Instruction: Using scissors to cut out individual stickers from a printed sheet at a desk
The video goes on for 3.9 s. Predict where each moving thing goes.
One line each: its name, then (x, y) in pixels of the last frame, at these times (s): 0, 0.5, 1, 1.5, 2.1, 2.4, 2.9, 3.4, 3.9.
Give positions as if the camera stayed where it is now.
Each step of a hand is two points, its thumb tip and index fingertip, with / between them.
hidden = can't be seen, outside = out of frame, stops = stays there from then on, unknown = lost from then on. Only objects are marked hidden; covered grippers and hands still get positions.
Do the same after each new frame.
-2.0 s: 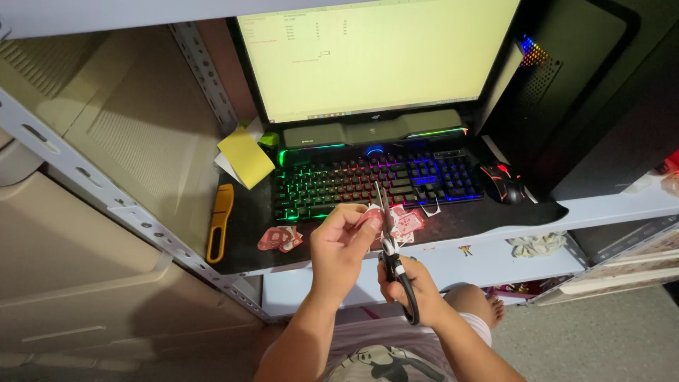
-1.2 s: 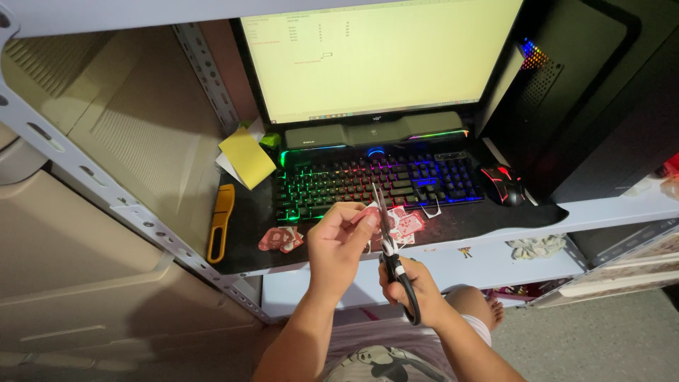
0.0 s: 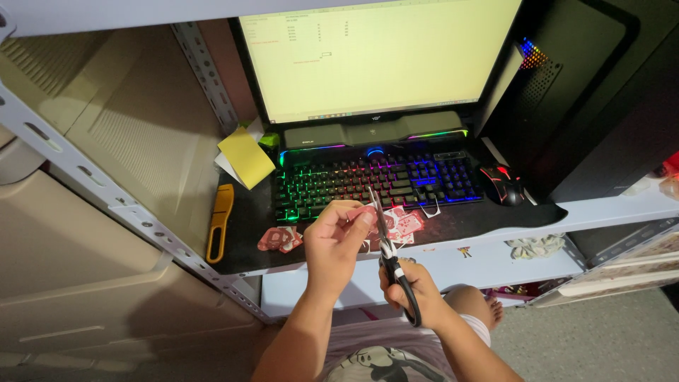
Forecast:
red printed sticker: (363, 214) (359, 213) (357, 211) (354, 209) (351, 207) (351, 206) (350, 206) (352, 205) (357, 203)
left hand: (369, 221)/(368, 217) (368, 220)/(366, 216) (364, 216)/(363, 215) (363, 215)/(363, 213) (362, 214)/(359, 216) (361, 215)/(358, 213) (361, 216)/(358, 211) (360, 215)/(357, 209) (360, 209)/(361, 207)
right hand: (390, 292)/(387, 292) (389, 292)/(389, 293) (389, 293)/(389, 294) (389, 293)/(390, 295) (390, 294)/(394, 299) (390, 296)/(395, 301) (390, 297)/(395, 302) (390, 299)/(395, 303) (385, 287)/(387, 290)

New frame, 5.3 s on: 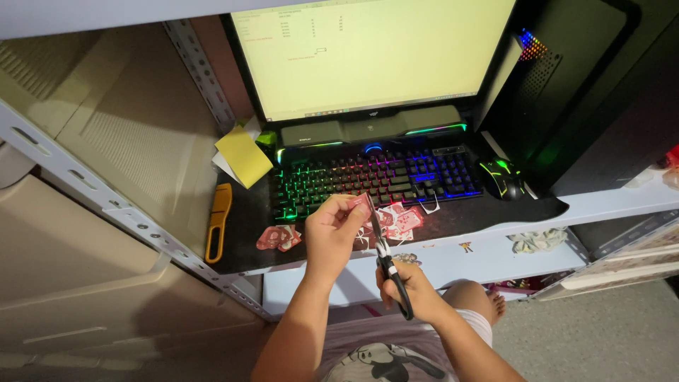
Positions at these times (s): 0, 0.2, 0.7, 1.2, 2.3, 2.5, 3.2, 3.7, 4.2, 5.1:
black-handled scissors: (386, 257) (385, 256) (393, 251) (417, 225) (379, 254) stops
red printed sticker: (361, 204) (361, 204) (362, 200) (366, 206) (365, 212) (367, 216) stops
left hand: (363, 211)/(363, 210) (364, 212)/(365, 212) (359, 205)/(363, 201) (371, 209)/(372, 207) (362, 221)/(359, 215) (367, 224)/(365, 218) (373, 226)/(368, 225) stops
right hand: (384, 284)/(383, 288) (382, 283)/(383, 289) (389, 278)/(384, 285) (389, 249)/(386, 252) (380, 291)/(362, 281) (382, 291)/(362, 284) (381, 287)/(365, 285) (379, 287)/(371, 285) (378, 290)/(372, 285) (380, 288)/(376, 289)

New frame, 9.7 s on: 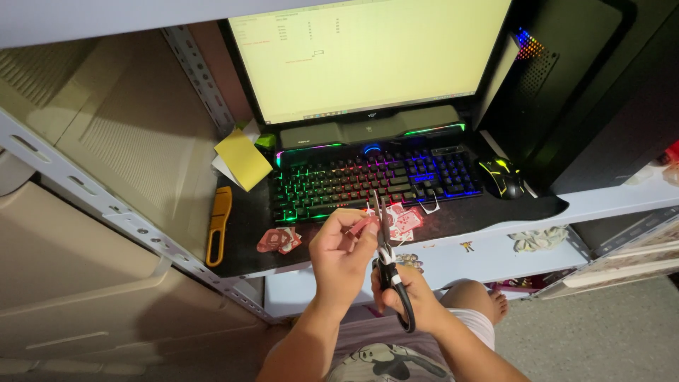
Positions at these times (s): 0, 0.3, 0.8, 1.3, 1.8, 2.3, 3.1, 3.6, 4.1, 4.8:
black-handled scissors: (388, 262) (387, 261) (388, 262) (389, 263) (390, 263) (390, 262) (390, 263) (390, 264) (390, 264) (403, 256)
red printed sticker: (365, 224) (364, 224) (365, 223) (365, 223) (365, 223) (364, 224) (364, 224) (364, 224) (365, 223) (349, 212)
left hand: (374, 230)/(371, 225) (373, 232)/(371, 225) (373, 230)/(371, 226) (374, 229)/(371, 224) (375, 230)/(372, 226) (375, 231)/(372, 227) (374, 230)/(372, 227) (374, 229)/(372, 227) (374, 228)/(372, 225) (347, 216)/(350, 209)
right hand: (385, 296)/(379, 292) (385, 297)/(381, 295) (384, 296)/(382, 294) (389, 300)/(383, 295) (386, 297)/(384, 295) (386, 298)/(385, 294) (385, 297)/(387, 296) (387, 298)/(388, 298) (390, 297)/(388, 297) (401, 283)/(389, 283)

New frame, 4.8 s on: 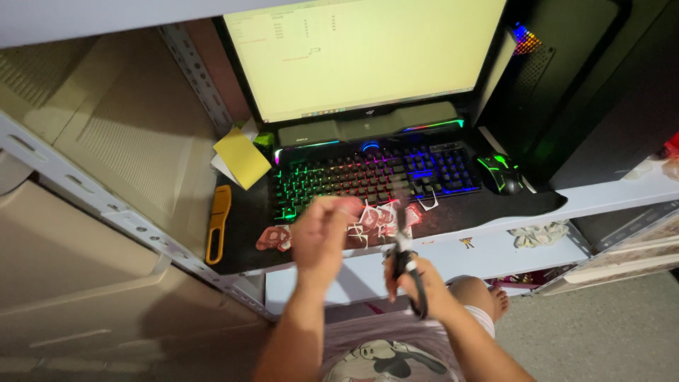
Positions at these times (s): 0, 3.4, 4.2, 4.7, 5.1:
black-handled scissors: (403, 253) (575, 262) (463, 247) (388, 255) (380, 256)
red printed sticker: (349, 207) (167, 226) stops
red oval sticker with white border: hidden hidden (342, 220) (340, 195) (346, 199)
right hand: (402, 279)/(390, 279) (603, 300)/(580, 301) (420, 269)/(422, 269) (379, 282)/(384, 275) (377, 283)/(363, 277)

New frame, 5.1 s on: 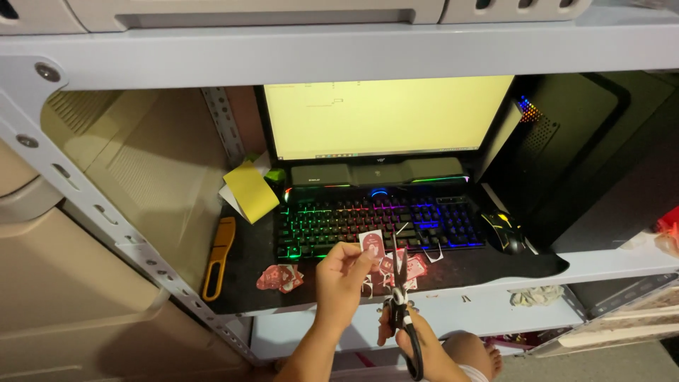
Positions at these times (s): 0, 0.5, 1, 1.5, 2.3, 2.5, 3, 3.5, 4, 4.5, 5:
black-handled scissors: (400, 302) (398, 312) (397, 311) (397, 311) (394, 309) (393, 307) (387, 298) (388, 300) (385, 309) stops
red oval sticker with white border: (371, 245) (379, 254) (381, 255) (380, 256) (381, 254) (380, 254) (372, 246) (357, 252) (366, 254) stops
left hand: (371, 257)/(369, 257) (379, 270)/(373, 270) (381, 272)/(375, 271) (381, 274)/(375, 272) (381, 270)/(374, 271) (381, 269)/(374, 268) (371, 256)/(366, 259) (350, 247)/(356, 238) (364, 253)/(352, 234) stops
right hand: (399, 330)/(381, 322) (401, 345)/(384, 341) (402, 344)/(386, 343) (400, 345)/(386, 346) (396, 339)/(385, 343) (394, 338)/(385, 344) (381, 319)/(383, 335) (387, 320)/(381, 337) (383, 335)/(376, 339) stops

